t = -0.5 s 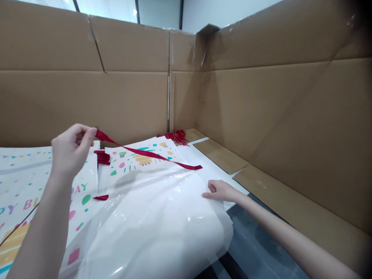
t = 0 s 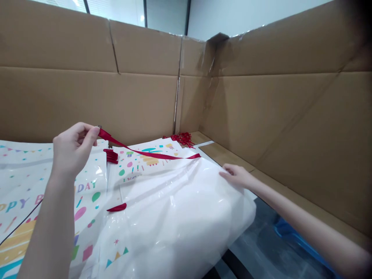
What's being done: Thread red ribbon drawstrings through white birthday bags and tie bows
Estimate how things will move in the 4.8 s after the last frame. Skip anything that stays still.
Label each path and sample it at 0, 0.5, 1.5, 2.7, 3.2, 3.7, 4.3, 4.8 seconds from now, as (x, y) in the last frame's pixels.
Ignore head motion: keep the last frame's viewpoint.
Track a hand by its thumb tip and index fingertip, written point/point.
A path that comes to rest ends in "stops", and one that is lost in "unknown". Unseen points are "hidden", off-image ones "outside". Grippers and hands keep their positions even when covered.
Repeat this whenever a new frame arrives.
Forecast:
white birthday bag: (177, 209) (244, 128) (219, 216) (195, 194) stops
red ribbon: (151, 155) (142, 126) (94, 210) (98, 181) (99, 187) stops
thin wire threading tool: (40, 204) outside (19, 143) (5, 200) (10, 200) (16, 197) (19, 196) (21, 195)
left hand: (98, 130)/(98, 136) (54, 125)/(61, 129) (12, 149)/(17, 157) (73, 133)/(74, 141) (77, 134)/(76, 142) (80, 135)/(80, 143) (82, 135)/(82, 144) (83, 136)/(83, 145)
right hand: (221, 172)/(226, 176) (221, 41)/(232, 52) (175, 248)/(160, 202) (139, 180)/(136, 175) (132, 180)/(134, 182) (132, 179)/(132, 182) (131, 179)/(130, 183) (131, 181)/(129, 183)

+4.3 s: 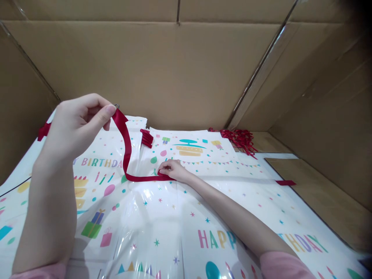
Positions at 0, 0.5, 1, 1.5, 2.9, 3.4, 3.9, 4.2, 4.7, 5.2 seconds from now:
red ribbon: (127, 176) (127, 176) (126, 177) (142, 179) (160, 179) (160, 180) (163, 180) (169, 182) (168, 181) (160, 179)
thin wire threading tool: (24, 182) (27, 181) (31, 181) (96, 157) (122, 155) (125, 155) (125, 154) (137, 159) (135, 158) (131, 165)
left hand: (112, 109)/(112, 122) (114, 111)/(113, 123) (121, 114)/(118, 126) (170, 153)/(162, 161) (177, 171)/(174, 175) (179, 176)/(170, 178) (181, 177)/(170, 177) (174, 176)/(174, 177) (171, 173)/(175, 175) (161, 172)/(155, 172)
right hand: (161, 171)/(159, 175) (160, 172)/(158, 175) (164, 169)/(162, 170) (184, 187)/(181, 189) (181, 194)/(176, 187) (182, 195)/(182, 180) (181, 195)/(181, 177) (181, 195)/(180, 178) (181, 195)/(178, 180) (181, 195)/(177, 177)

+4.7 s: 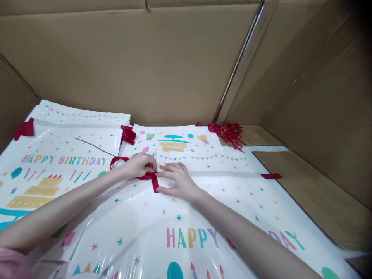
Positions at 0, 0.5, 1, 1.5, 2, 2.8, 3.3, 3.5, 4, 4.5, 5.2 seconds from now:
white birthday bag: (229, 240) (228, 240) (229, 240) (228, 240) (228, 240) (227, 241) (226, 240) (226, 241) (227, 242) (227, 241) (216, 239)
red ribbon: (146, 177) (137, 176) (126, 177) (130, 178) (130, 177) (143, 173) (151, 173) (151, 173) (154, 175) (154, 177) (143, 183)
thin wire threading tool: (110, 154) (106, 161) (106, 158) (112, 163) (136, 171) (154, 171) hidden hidden hidden hidden hidden
left hand: (150, 169)/(155, 171) (139, 168)/(134, 169) (140, 166)/(135, 170) (150, 170)/(147, 172) (118, 166)/(116, 169) (127, 166)/(126, 168) (142, 164)/(147, 169) (137, 167)/(138, 170) (148, 166)/(154, 171) (154, 165)/(154, 169) (140, 171)/(146, 166)
right hand: (157, 191)/(156, 176) (157, 191)/(155, 173) (157, 191)/(154, 174) (157, 190)/(154, 175) (158, 191)/(158, 170) (157, 192)/(158, 171) (157, 192)/(158, 170) (157, 192)/(158, 170) (156, 192)/(158, 170) (156, 192)/(157, 171) (144, 192)/(147, 168)

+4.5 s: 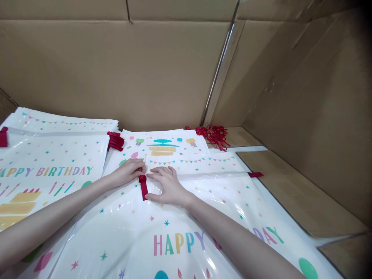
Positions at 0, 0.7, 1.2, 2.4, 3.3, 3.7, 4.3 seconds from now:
white birthday bag: (215, 243) (204, 246) (176, 250) (172, 240) (172, 250) stops
red ribbon: (143, 184) (130, 190) (109, 192) (108, 196) stops
thin wire threading tool: hidden hidden hidden (232, 175) (317, 159) outside (156, 154)
left hand: (142, 171)/(143, 175) (127, 178)/(133, 173) (109, 195)/(121, 179) (108, 191)/(129, 184) (108, 193)/(130, 185) stops
right hand: (144, 199)/(145, 177) (131, 201)/(136, 175) (107, 203)/(117, 167) (217, 168)/(222, 170) (352, 132)/(349, 133) outside (202, 144)/(201, 145)

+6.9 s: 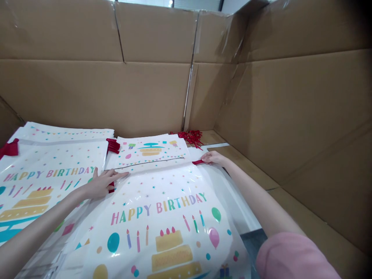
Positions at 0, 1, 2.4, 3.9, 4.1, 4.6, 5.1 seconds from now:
red ribbon: (198, 162) (198, 162) (199, 164) (200, 164) (200, 164) (200, 164) (113, 187)
left hand: (111, 183)/(128, 173) (112, 184)/(126, 170) (114, 186)/(123, 166) (115, 188)/(122, 166) (115, 188)/(122, 165) (124, 170)/(126, 167) (129, 161)/(127, 162)
right hand: (201, 161)/(202, 159) (201, 162)/(203, 160) (201, 156)/(202, 155) (120, 187)/(110, 184) (133, 183)/(126, 176) (169, 159)/(166, 155) (171, 158)/(172, 152)

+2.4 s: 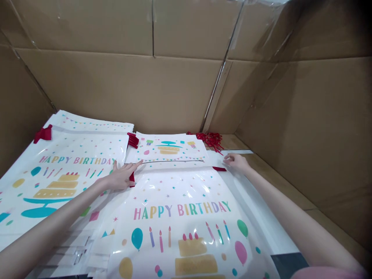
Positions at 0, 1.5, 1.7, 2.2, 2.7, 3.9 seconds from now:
white birthday bag: (184, 217) (184, 217) (184, 217) (183, 214) (183, 214) (190, 240)
red ribbon: (219, 169) (221, 169) (221, 169) (221, 169) (131, 180) (125, 194)
left hand: (133, 180)/(142, 161) (135, 183)/(142, 161) (135, 182)/(142, 161) (143, 166)/(144, 162) (147, 157)/(145, 157) (146, 165)/(150, 163)
right hand: (222, 161)/(223, 160) (139, 182)/(130, 177) (152, 179)/(145, 172) (187, 160)/(184, 155) (189, 159)/(190, 152) (184, 157)/(181, 160)

